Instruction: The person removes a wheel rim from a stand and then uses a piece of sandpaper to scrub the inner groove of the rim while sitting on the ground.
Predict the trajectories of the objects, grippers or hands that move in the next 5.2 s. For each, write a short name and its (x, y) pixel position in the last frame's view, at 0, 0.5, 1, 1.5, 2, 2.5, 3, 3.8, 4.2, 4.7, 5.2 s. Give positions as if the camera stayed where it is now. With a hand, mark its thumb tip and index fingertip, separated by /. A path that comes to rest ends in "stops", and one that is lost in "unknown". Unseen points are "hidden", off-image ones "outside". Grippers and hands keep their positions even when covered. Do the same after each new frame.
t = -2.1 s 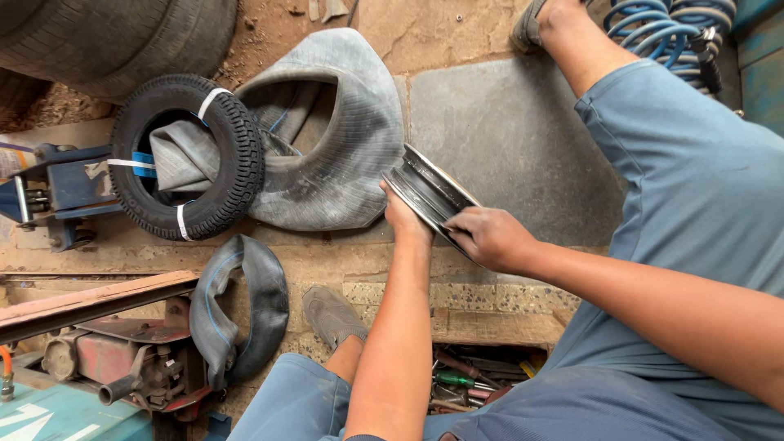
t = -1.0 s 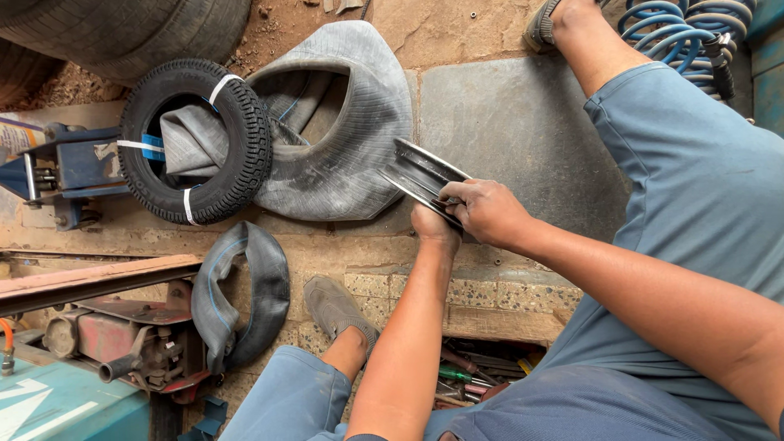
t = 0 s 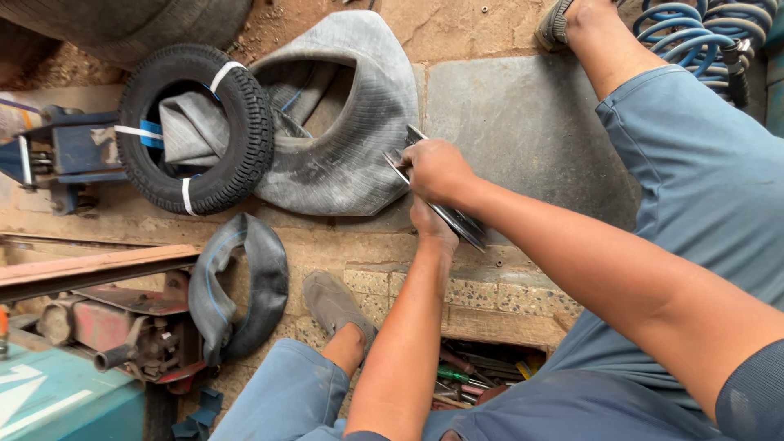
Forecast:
small metal wheel rim: (437, 191) (433, 184) (433, 181) (434, 188) (435, 183) (435, 180) (437, 181) (433, 178) (435, 179) (434, 176) (439, 189)
small piece of sandpaper: (403, 163) (410, 175) (432, 203) (441, 218) (440, 212) (435, 205) hidden hidden hidden hidden hidden
right hand: (415, 172)/(408, 171) (425, 187)/(417, 185) (437, 208)/(427, 200) (440, 213)/(433, 205) (443, 214)/(435, 204) (432, 202)/(427, 194) (421, 192)/(415, 182) (419, 201)/(419, 189) (424, 202)/(416, 191) (417, 193)/(412, 185) (410, 171)/(402, 166)

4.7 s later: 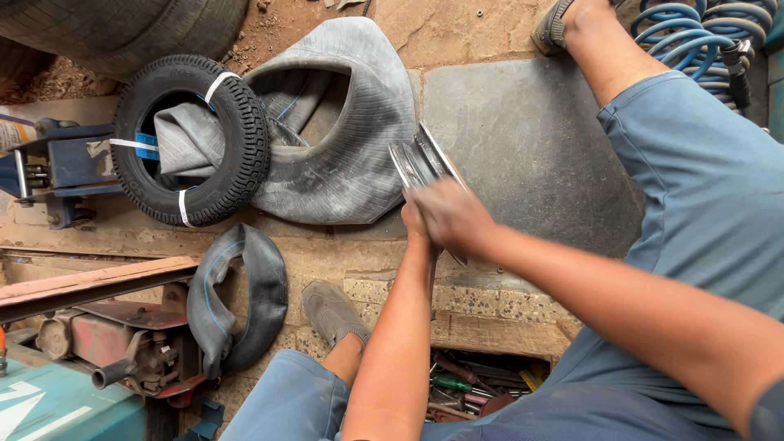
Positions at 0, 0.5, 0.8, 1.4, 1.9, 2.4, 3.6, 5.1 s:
small metal wheel rim: (435, 186) (441, 199) (439, 186) (447, 201) (448, 203) (444, 197) (449, 200) (454, 209)
small piece of sandpaper: hidden hidden (430, 220) hidden hidden (437, 201) (443, 190) (423, 187)
right hand: (416, 206)/(412, 199) (410, 184)/(402, 179) (432, 217)/(425, 208) (409, 170)/(406, 168) (405, 165)/(402, 161) (449, 210)/(443, 201) (449, 198)/(448, 189) (433, 193)/(440, 193)

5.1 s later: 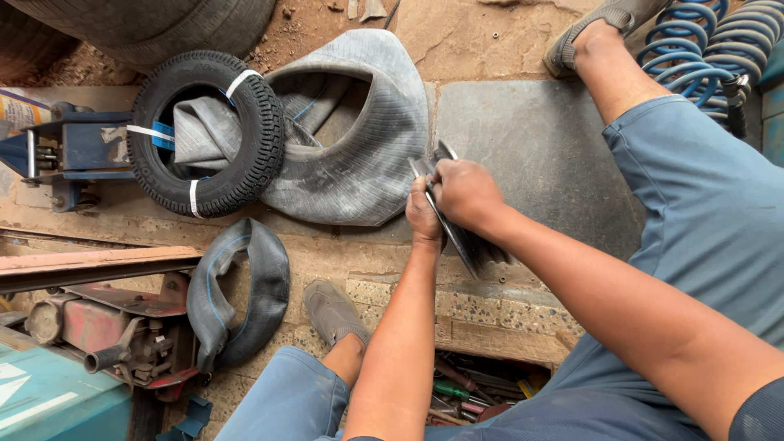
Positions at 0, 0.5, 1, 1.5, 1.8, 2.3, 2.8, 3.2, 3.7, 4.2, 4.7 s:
small piece of sandpaper: (432, 184) (430, 188) (442, 199) (445, 206) (428, 184) (428, 182) (433, 189) (428, 184) (444, 215) (434, 199) hidden
right hand: (442, 190)/(448, 191) (440, 192)/(445, 194) (441, 197)/(448, 199) (442, 200)/(447, 201) (438, 185)/(441, 186) (438, 191)/(444, 193) (435, 196)/(440, 195) (433, 191)/(438, 190) (444, 219)/(441, 205) (434, 198)/(432, 193) (425, 190)/(421, 190)

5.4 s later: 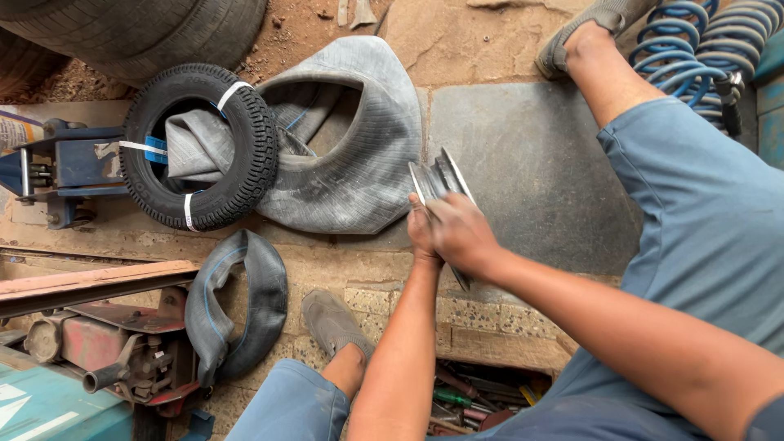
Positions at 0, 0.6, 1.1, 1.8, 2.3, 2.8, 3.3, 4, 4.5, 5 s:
small metal wheel rim: (448, 212) (456, 220) (452, 218) (453, 217) (456, 217) (446, 209) (448, 210) (438, 199) (442, 207) (444, 198)
small piece of sandpaper: hidden hidden hidden hidden hidden hidden (449, 230) (442, 209) (444, 218) (446, 226)
right hand: (424, 207)/(423, 199) (415, 200)/(420, 192) (424, 203)/(423, 196) (427, 209)/(429, 203) (418, 180)/(423, 158) (434, 212)/(436, 191) (448, 235)/(445, 221) (442, 214)/(440, 188) (429, 198)/(436, 199) (448, 231)/(446, 224)

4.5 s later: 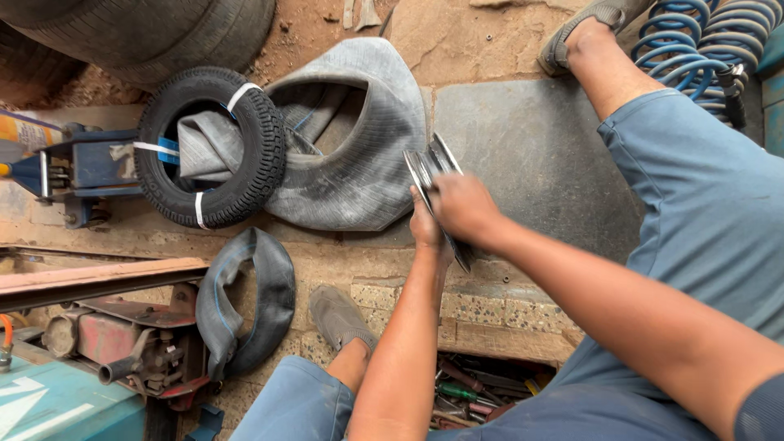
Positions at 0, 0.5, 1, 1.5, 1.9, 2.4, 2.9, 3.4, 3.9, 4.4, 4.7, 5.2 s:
small piece of sandpaper: (443, 208) (446, 216) (418, 167) hidden hidden hidden hidden (441, 203) (442, 211) (443, 219) stops
right hand: (429, 189)/(436, 190) (447, 221)/(446, 215) (412, 184)/(417, 178) (418, 179)/(422, 182) (427, 196)/(427, 194) (429, 203)/(430, 200) (433, 203)/(428, 195) (448, 210)/(442, 203) (413, 160)/(420, 161) (417, 173)/(420, 169) (443, 220)/(442, 221) (440, 218)/(436, 210)

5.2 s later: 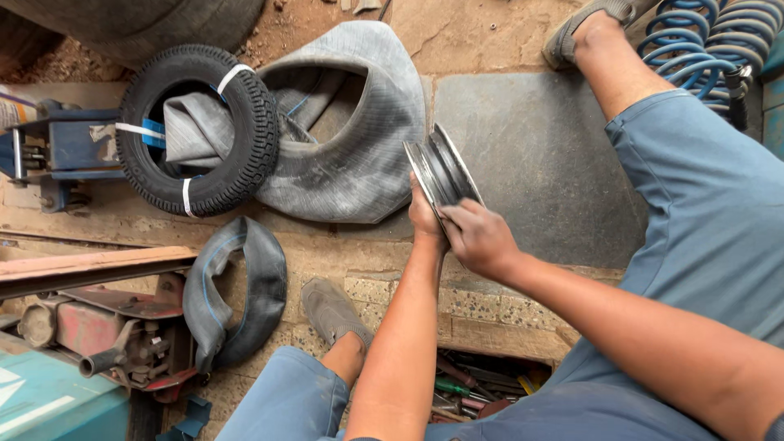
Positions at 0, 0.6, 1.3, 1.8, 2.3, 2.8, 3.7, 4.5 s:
small piece of sandpaper: (443, 216) hidden hidden hidden (441, 209) (434, 201) (453, 234) hidden
right hand: (441, 213)/(438, 205) (425, 202)/(420, 190) (426, 191)/(420, 185) (404, 149)/(400, 148) (442, 215)/(435, 207) (435, 205)/(431, 198) (452, 230)/(448, 223) (442, 218)/(434, 209)

